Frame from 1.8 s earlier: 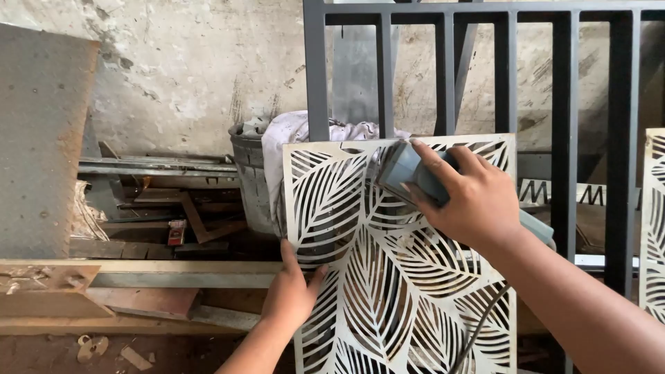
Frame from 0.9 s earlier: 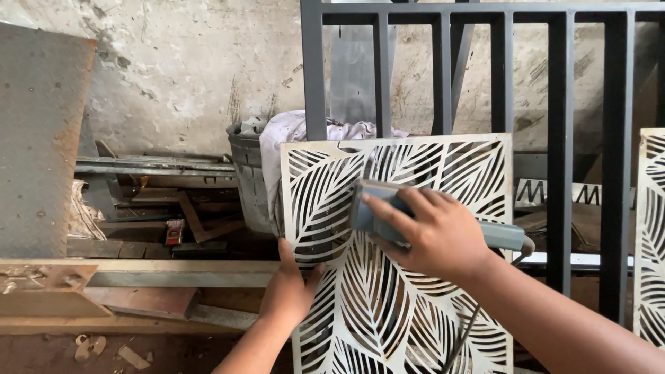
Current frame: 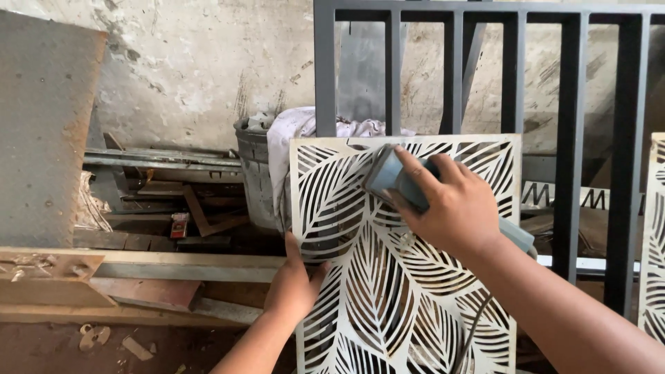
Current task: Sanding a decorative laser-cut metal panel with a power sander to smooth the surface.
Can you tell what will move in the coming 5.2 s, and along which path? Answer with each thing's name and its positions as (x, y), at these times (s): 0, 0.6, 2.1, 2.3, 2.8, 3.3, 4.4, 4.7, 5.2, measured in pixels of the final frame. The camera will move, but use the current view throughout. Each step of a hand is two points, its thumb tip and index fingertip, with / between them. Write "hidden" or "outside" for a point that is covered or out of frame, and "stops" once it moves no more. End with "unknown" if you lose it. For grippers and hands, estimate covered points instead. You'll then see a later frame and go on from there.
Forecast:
blue-grey corded power sander: (424, 193) (403, 211) (432, 212) (459, 179) (419, 227) (453, 185) (464, 190) (426, 229) (457, 179)
right hand: (391, 197)/(396, 150) (368, 228)/(364, 180) (402, 227)/(401, 178) (435, 176)/(450, 128) (375, 252)/(371, 204) (420, 190)/(430, 140) (431, 197)/(446, 148) (383, 255)/(380, 203) (420, 182)/(440, 132)

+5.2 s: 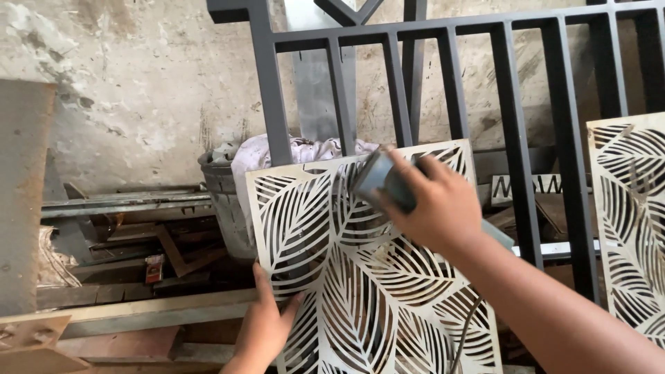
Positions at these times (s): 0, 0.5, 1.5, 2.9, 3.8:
blue-grey corded power sander: (409, 193) (391, 180) (344, 174) (308, 205) (342, 198)
right hand: (375, 200)/(386, 151) (354, 176)/(367, 126) (311, 161)/(323, 115) (268, 204)/(275, 155) (315, 190)/(326, 145)

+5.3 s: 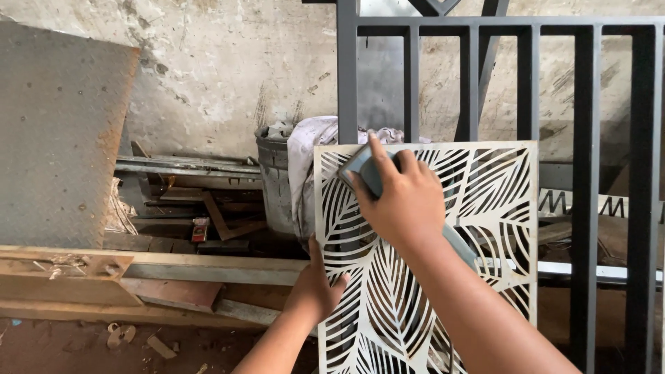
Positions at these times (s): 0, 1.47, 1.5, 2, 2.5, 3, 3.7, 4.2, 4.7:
blue-grey corded power sander: (387, 185) (403, 184) (396, 184) (358, 211) (404, 182) (410, 180) (375, 224) (411, 180) (385, 221)
right hand: (348, 176)/(370, 133) (366, 175)/(388, 132) (360, 176)/(382, 132) (307, 210)/(317, 161) (364, 174)/(387, 125) (376, 175)/(396, 127) (329, 235)/(331, 183) (380, 173)/(401, 127) (338, 237)/(338, 181)

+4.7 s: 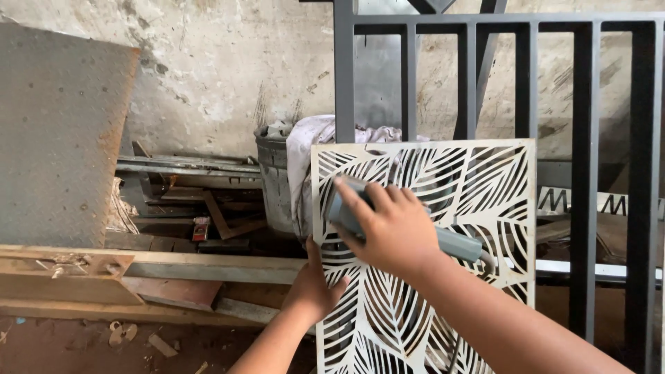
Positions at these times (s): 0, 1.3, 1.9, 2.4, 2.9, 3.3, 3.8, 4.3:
blue-grey corded power sander: (380, 218) (390, 224) (393, 195) (390, 208) (365, 245) (372, 210) (383, 222) (362, 246)
left hand: (348, 277)/(308, 237) (348, 277)/(308, 239) (349, 277)/(308, 240) (339, 290)/(309, 246) (329, 309)/(313, 304) (314, 331)/(292, 323) (322, 295)/(293, 309) (321, 288)/(298, 310)
right hand: (333, 234)/(333, 178) (344, 240)/(344, 185) (351, 198)/(366, 148) (349, 217)/(354, 165) (314, 278)/(301, 226) (328, 220)/(326, 169) (345, 247)/(330, 192) (315, 283)/(294, 237)

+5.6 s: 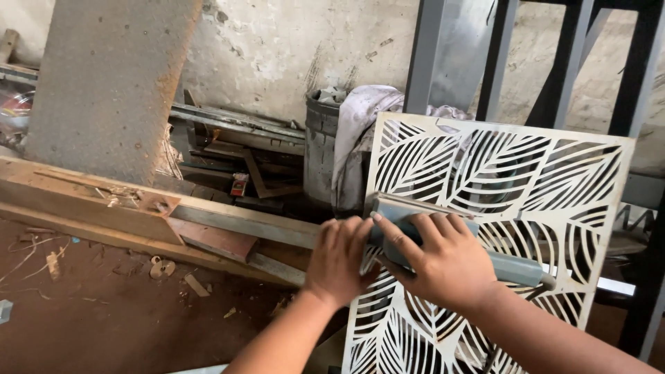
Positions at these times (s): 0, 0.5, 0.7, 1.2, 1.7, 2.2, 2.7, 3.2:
blue-grey corded power sander: (431, 241) (430, 245) (424, 250) (416, 257) (399, 277) (410, 245) (394, 246) (393, 258)
left hand: (385, 269)/(369, 221) (413, 262)/(403, 220) (403, 257)/(400, 221) (396, 255)/(389, 217) (377, 270)/(371, 233) (384, 235)/(379, 204) (376, 251)/(379, 205) (381, 271)/(382, 223)
right hand: (380, 264)/(373, 214) (377, 270)/(371, 223) (369, 277)/(364, 229) (363, 285)/(356, 241) (345, 305)/(334, 257) (375, 277)/(353, 223) (412, 282)/(407, 218) (400, 309)/(414, 235)

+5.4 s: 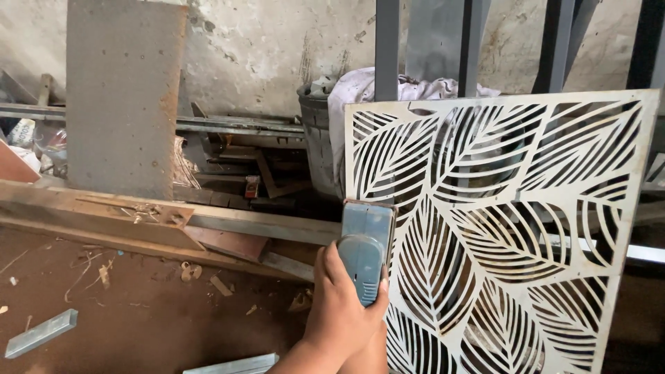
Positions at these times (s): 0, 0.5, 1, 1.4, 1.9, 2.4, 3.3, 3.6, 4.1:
blue-grey corded power sander: (364, 256) (362, 226) (364, 213) (361, 247) (364, 182) (406, 161) (479, 178) (485, 158) (493, 143)
left hand: (384, 282)/(333, 243) (386, 242)/(334, 208) (393, 229)/(334, 196) (386, 264)/(328, 237) (394, 195)/(336, 181) (421, 137)/(385, 139) (500, 216)/(461, 134) (496, 205)/(468, 150) (487, 178)/(479, 141)

